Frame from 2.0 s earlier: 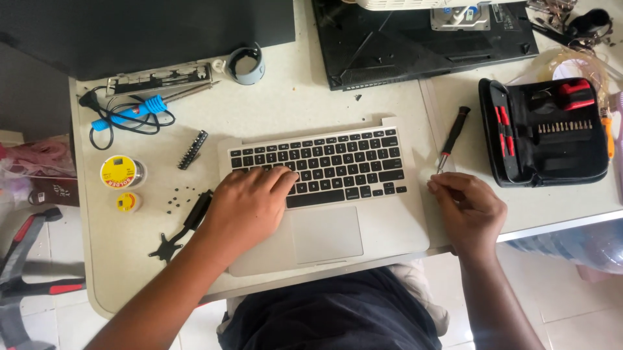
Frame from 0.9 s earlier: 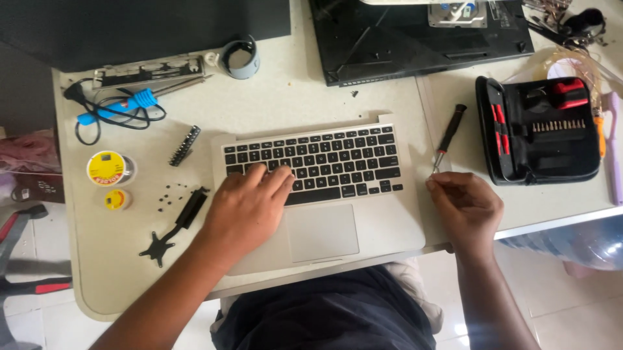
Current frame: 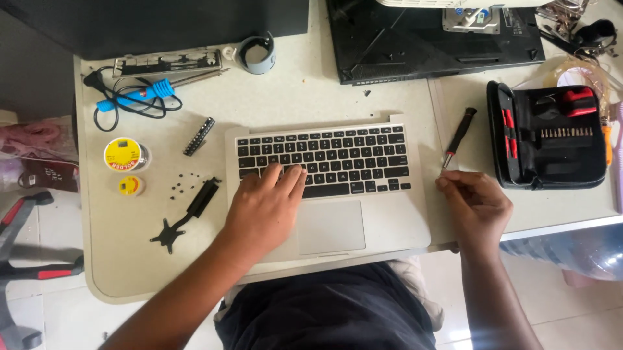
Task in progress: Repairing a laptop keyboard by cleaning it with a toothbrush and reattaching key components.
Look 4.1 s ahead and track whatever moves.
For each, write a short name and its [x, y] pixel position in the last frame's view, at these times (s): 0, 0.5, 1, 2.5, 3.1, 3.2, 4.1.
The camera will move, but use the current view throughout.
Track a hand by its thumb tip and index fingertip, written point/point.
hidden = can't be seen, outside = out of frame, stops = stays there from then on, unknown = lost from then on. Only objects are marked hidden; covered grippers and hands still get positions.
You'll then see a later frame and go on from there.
left hand: [285, 194]/[301, 171] [302, 191]/[298, 175] [300, 199]/[296, 175] [271, 241]/[257, 211] [301, 270]/[275, 218] [302, 267]/[276, 215] [332, 260]/[306, 190]
right hand: [442, 181]/[447, 175] [402, 114]/[410, 105] [394, 57]/[378, 54] [375, 39]/[381, 44] [368, 67]/[373, 76] [387, 112]/[368, 100] [322, 221]/[349, 159]

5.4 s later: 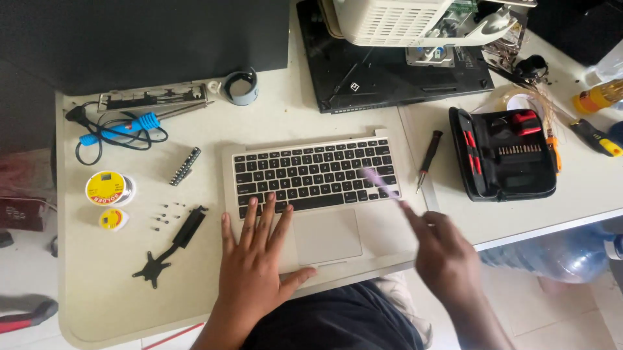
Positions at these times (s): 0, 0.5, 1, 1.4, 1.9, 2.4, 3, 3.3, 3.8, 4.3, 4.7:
purple toothbrush: [395, 198] [403, 216] [376, 192] [391, 182] [316, 183] [287, 165] [280, 168] [283, 172] [292, 196] [296, 171] [286, 192]
left hand: [318, 269]/[290, 207] [317, 274]/[288, 207] [316, 269]/[289, 206] [318, 272]/[292, 209] [318, 272]/[290, 209] [317, 268]/[288, 228] [314, 271]/[284, 232] [314, 268]/[284, 231] [314, 266]/[283, 230] [315, 267]/[285, 229] [303, 258]/[272, 235]
right hand: [435, 223]/[406, 204] [432, 249]/[413, 221] [403, 219]/[385, 196] [400, 209]/[393, 177] [339, 206]/[319, 183] [305, 165]/[284, 161] [292, 169]/[275, 169] [301, 167]/[281, 171] [309, 196]/[291, 196] [308, 178]/[295, 173] [303, 190]/[287, 188]

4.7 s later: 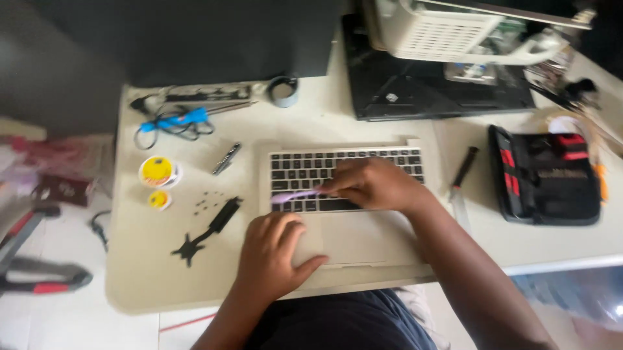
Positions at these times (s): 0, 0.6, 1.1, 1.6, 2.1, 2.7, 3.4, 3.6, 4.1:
purple toothbrush: [319, 192] [320, 166] [313, 187] [326, 170] [340, 188] [337, 174] [336, 194] stops
left hand: [330, 257]/[302, 232] [326, 254]/[301, 224] [324, 252]/[301, 225] [312, 247]/[294, 223] [214, 176]/[210, 151] [226, 175]/[216, 172] [218, 144]/[212, 146] [219, 144]/[213, 147] [217, 135]/[212, 142]
right hand: [335, 192]/[319, 189] [334, 174]/[320, 166] [330, 191]/[307, 185] [349, 175]/[327, 168] [362, 194]/[347, 195] [358, 188]/[341, 182] [355, 208]/[342, 203] stops

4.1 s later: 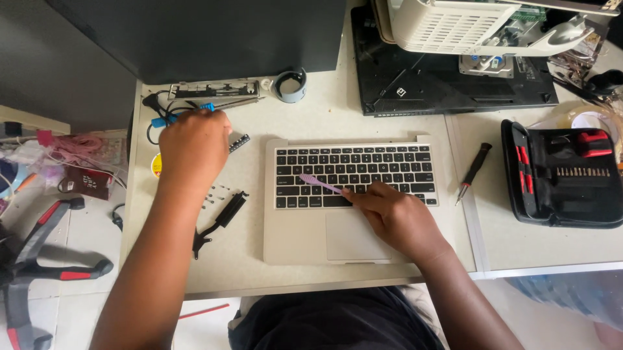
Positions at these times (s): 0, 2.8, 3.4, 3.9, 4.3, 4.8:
purple toothbrush: [343, 192] [429, 194] [434, 186] [380, 191] [417, 182] [398, 195]
left hand: [223, 129]/[219, 137] outside/[273, 296] [360, 257]/[331, 183] stops
right hand: [361, 206]/[345, 201] [444, 211]/[434, 203] [451, 202]/[443, 185] [394, 208]/[386, 192] [433, 201]/[418, 180] [415, 216]/[407, 195]

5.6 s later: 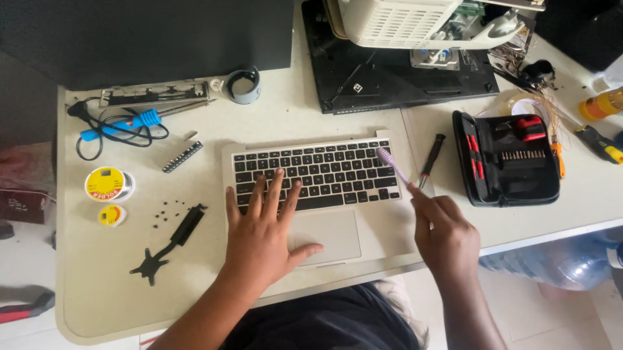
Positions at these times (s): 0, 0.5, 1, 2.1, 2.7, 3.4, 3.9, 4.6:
purple toothbrush: [407, 182] [416, 200] [388, 200] [401, 194] [397, 185] [413, 183] [417, 212] [405, 267]
right hand: [418, 200]/[411, 186] [430, 221]/[419, 206] [406, 222]/[394, 204] [417, 217]/[410, 199] [407, 201]/[405, 190] [420, 201]/[413, 190] [429, 230]/[423, 221] [423, 280]/[423, 281]

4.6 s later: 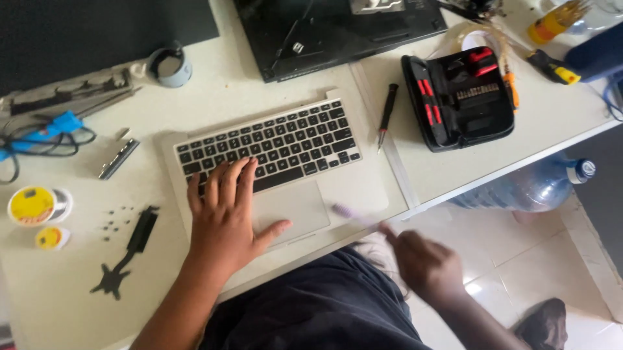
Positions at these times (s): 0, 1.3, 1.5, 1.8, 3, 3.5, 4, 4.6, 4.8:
purple toothbrush: [375, 226] [431, 174] [427, 179] [427, 184] [438, 212] [446, 222] [469, 212] [457, 216] [422, 210]
right hand: [394, 235]/[394, 236] [409, 186]/[409, 187] [398, 192]/[403, 187] [396, 196]/[401, 187] [395, 200]/[385, 195] [398, 207]/[399, 205] [411, 195]/[416, 193] [400, 201]/[394, 204] [385, 202]/[382, 198]

